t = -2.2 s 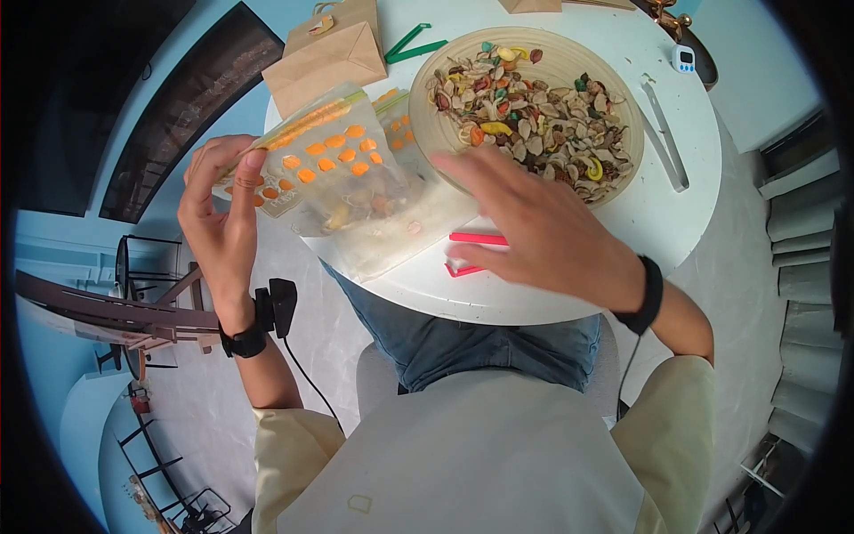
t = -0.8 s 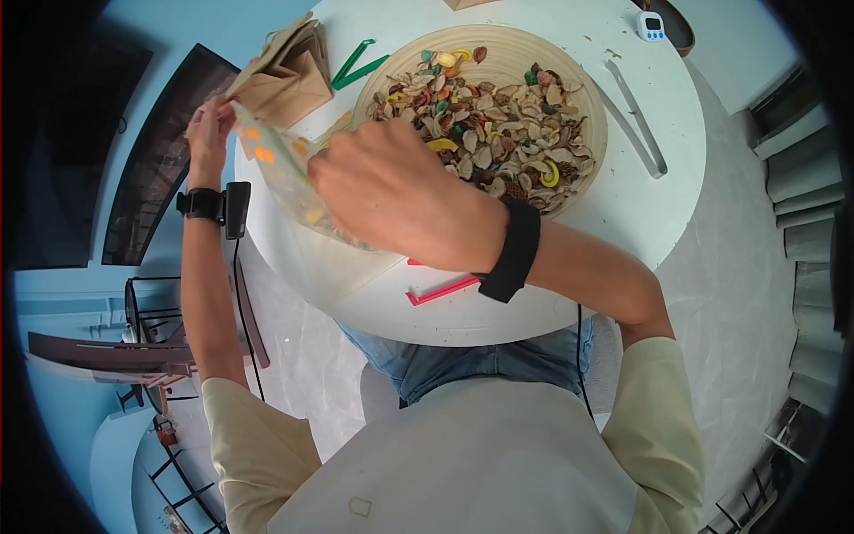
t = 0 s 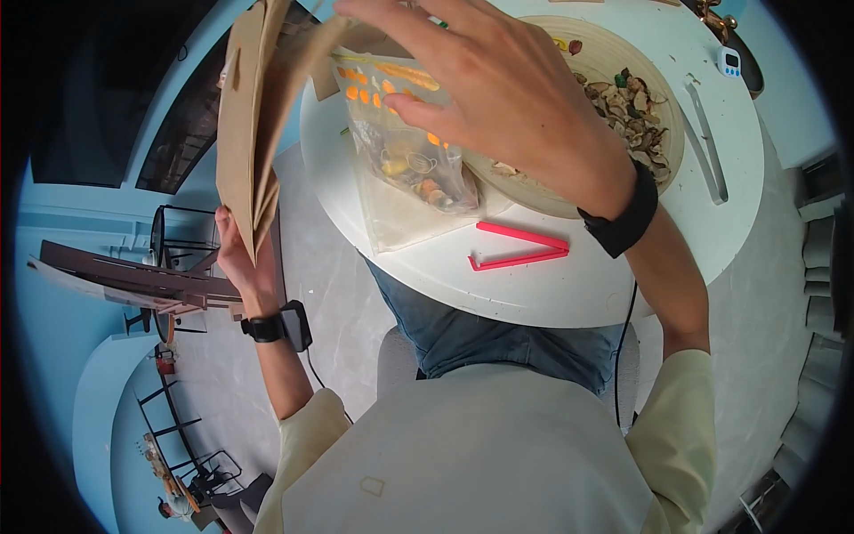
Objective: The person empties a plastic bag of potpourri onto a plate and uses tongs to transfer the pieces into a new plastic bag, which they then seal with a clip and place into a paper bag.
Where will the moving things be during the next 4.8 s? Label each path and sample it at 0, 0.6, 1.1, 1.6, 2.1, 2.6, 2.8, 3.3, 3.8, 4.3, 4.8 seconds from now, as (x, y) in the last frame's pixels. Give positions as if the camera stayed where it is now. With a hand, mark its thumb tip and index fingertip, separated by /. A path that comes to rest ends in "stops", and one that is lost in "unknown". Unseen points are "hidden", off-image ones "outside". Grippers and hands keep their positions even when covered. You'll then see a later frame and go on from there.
brown paper bag with sticker: (256, 120) (286, 171) (296, 205) (336, 235) (350, 217) (359, 228) (355, 226) (358, 233) (388, 238) (374, 244) (288, 202)
left hand: (228, 220)/(224, 209) (250, 273)/(237, 264) (249, 274)/(225, 239) (282, 250)/(260, 213) (264, 244)/(285, 225) (224, 286)/(250, 249) (223, 289)/(247, 252) (207, 296)/(233, 246) (217, 275)/(250, 243) (221, 286)/(246, 259) (237, 278)/(249, 254)
right hand: (412, 105)/(423, 71) (350, 127)/(342, 99) (359, 244)/(319, 222) (349, 282)/(304, 253) (377, 259)/(327, 239) (280, 223)/(242, 201) (285, 231)/(247, 207) (273, 246)/(236, 220) (440, 302)/(401, 270) (320, 282)/(282, 248) (296, 260)/(243, 212)

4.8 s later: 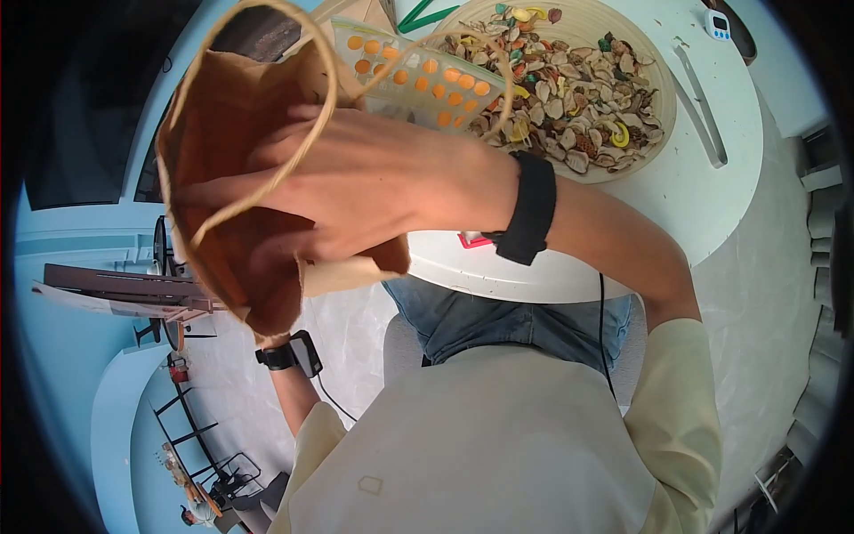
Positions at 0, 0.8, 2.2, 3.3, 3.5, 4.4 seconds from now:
clear orange-dotted zip bag full of potpourri: (420, 91) (420, 91) (384, 142) (301, 89) (322, 113) (318, 140)
brown paper bag with sticker: (274, 194) (275, 172) (277, 205) (286, 224) (280, 217) (307, 187)
left hand: (234, 276)/(245, 251) (214, 232)/(199, 212) (204, 186)/(216, 208) (214, 174)/(228, 188) (207, 186)/(231, 197) (216, 169)/(236, 169)
right hand: (274, 246)/(220, 203) (330, 198)/(234, 163) (393, 146)/(391, 91) (388, 77)/(396, 44) (342, 93)/(358, 59) (334, 122)/(339, 103)

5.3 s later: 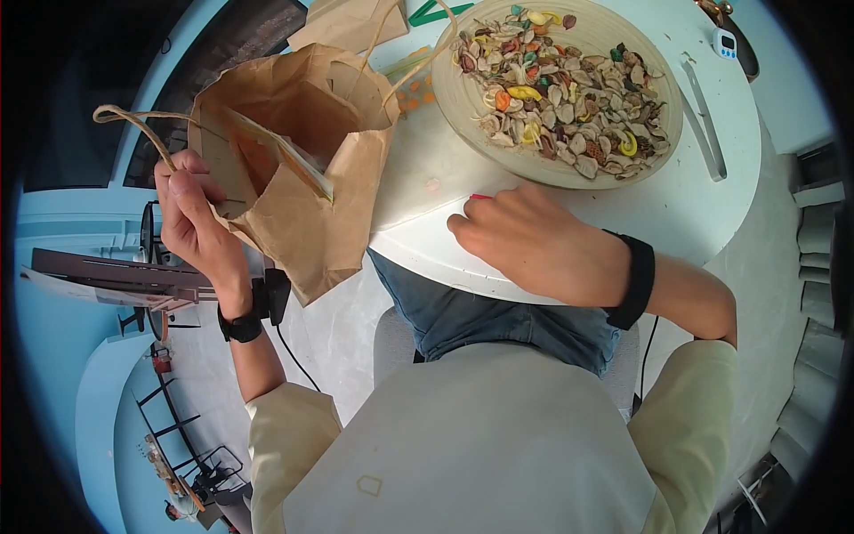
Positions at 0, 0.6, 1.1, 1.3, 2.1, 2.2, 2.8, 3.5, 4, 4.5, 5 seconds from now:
brown paper bag with sticker: (300, 174) (302, 186) (287, 180) (250, 175) (301, 121) (296, 116) (279, 112) outside outside outside outside
red sealing clip: (480, 199) (307, 75) (317, 134) hidden hidden hidden hidden hidden hidden hidden hidden
left hand: (178, 176)/(215, 195) (188, 180)/(220, 200) (149, 192)/(194, 203) (89, 217)/(142, 212) (130, 196)/(134, 138) (169, 230)/(143, 179) (313, 204)/(307, 183) (183, 13)/(209, 15) outside outside outside
right hand: (491, 256)/(474, 236) (318, 60)/(295, 31) (365, 168)/(365, 140) (311, 147)/(285, 109) (329, 114)/(377, 83) (326, 117)/(372, 93) (316, 168)/(360, 136) (337, 208)/(379, 185) (360, 139)/(411, 129) (403, 123)/(426, 107) (403, 145)/(430, 131)

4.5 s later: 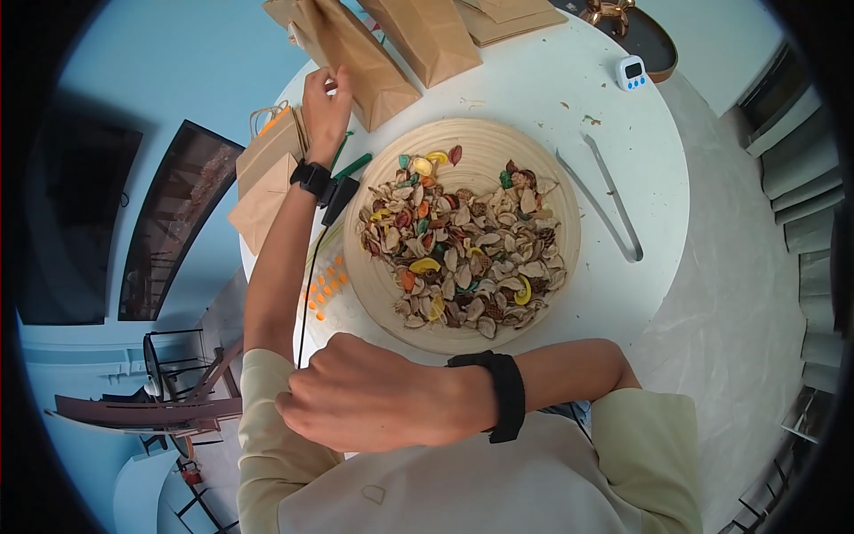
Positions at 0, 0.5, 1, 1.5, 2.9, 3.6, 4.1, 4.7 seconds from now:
brown paper bag with sticker: (354, 60) (370, 65) (379, 108) stops
clear orange-dotted zip bag with yellow-green seal: (340, 294) (340, 294) (340, 294) (340, 294) (327, 376) stops
metal tongs: (607, 203) (607, 203) (607, 203) (607, 203) (607, 203) (607, 203) (600, 165) (327, 313)
left hand: (339, 68)/(335, 81) (359, 74)/(349, 68) (274, 169)/(284, 159) (331, 319)/(310, 272) (293, 346)/(284, 337) (304, 352)/(294, 341) (287, 350)/(275, 343) (309, 355)/(298, 347)
right hand: (322, 410)/(330, 400) (328, 419)/(338, 410) (349, 449)/(356, 447) (361, 455)/(368, 457) (316, 332)/(333, 320) (578, 186)/(605, 136) (577, 168)/(609, 128) (345, 315)/(330, 258)

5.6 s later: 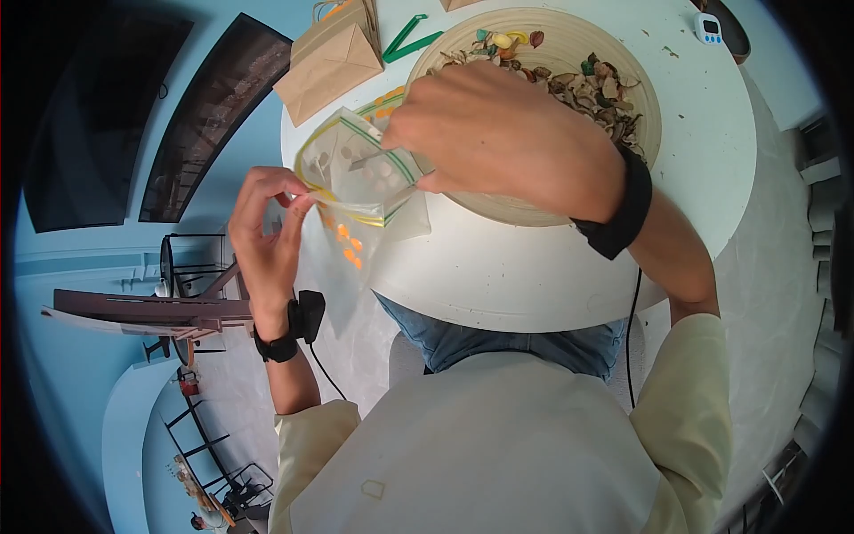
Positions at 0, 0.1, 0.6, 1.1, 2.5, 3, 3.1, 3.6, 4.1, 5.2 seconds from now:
clear orange-dotted zip bag with yellow-green seal: (354, 207) (354, 201) (357, 186) (366, 180) (359, 201) (347, 159) (350, 156) (359, 185) (364, 191) (372, 176)
metal tongs: (387, 167) (394, 164) (374, 174) (386, 183) (588, 159) (626, 126) (599, 133) (541, 149) (551, 164) (552, 143)
left hand: (313, 193)/(297, 189) (307, 195)/(291, 190) (414, 248)/(352, 151) (398, 212)/(318, 160) (408, 221)/(348, 174) (375, 156)/(330, 127) (381, 156)/(336, 126) (396, 188)/(349, 147) (397, 200)/(350, 156) (395, 190)/(356, 135)
right hand: (428, 170)/(410, 141) (438, 168)/(428, 138) (389, 181)/(397, 144) (418, 181)/(415, 148) (609, 194)/(614, 143) (634, 144)/(663, 128) (613, 147)/(638, 136) (549, 178)/(587, 149) (561, 199)/(596, 163) (564, 173)/(601, 148)

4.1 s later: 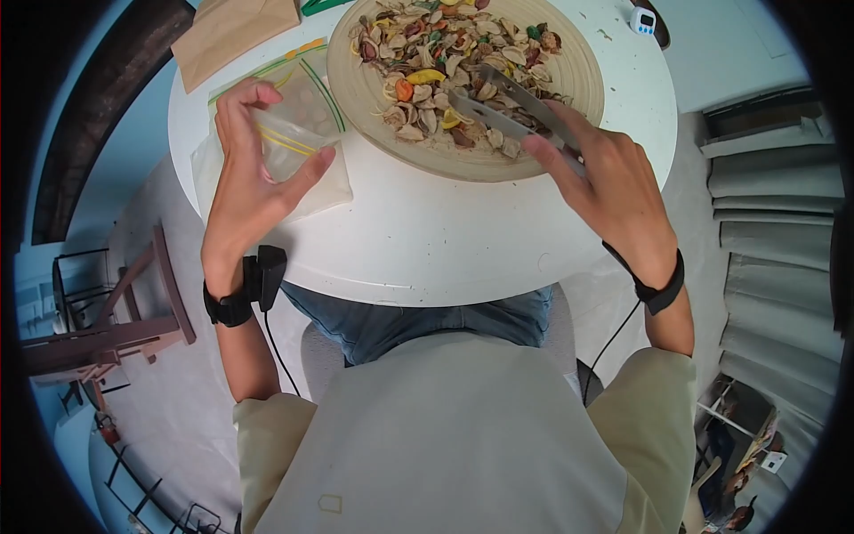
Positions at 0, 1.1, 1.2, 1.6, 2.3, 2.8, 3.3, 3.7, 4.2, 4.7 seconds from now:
clear orange-dotted zip bag with yellow-green seal: (291, 140) (302, 122) (303, 119) (302, 120) (295, 124) (289, 118) (286, 121) (308, 116) (299, 124) hidden
metal tongs: (514, 113) (515, 94) (520, 90) (516, 94) (520, 68) (379, 63) (477, 30) (496, 48) (501, 76) (513, 75)
left hand: (331, 152)/(280, 95) (328, 140)/(290, 72) (325, 136)/(282, 70) (333, 141)/(288, 72) (321, 145)/(270, 74) (313, 139)/(259, 74) (291, 134)/(233, 77) (319, 140)/(268, 70) (312, 146)/(258, 78) unknown
right hand: (534, 145)/(559, 116) (531, 121)/(559, 104) (535, 121)/(564, 107) (528, 119)/(558, 116) (525, 87)/(543, 65) (406, 91)/(435, 62) (477, 35)/(499, 22) (508, 68)/(534, 51) (516, 103)/(535, 68) (523, 98)/(537, 68)

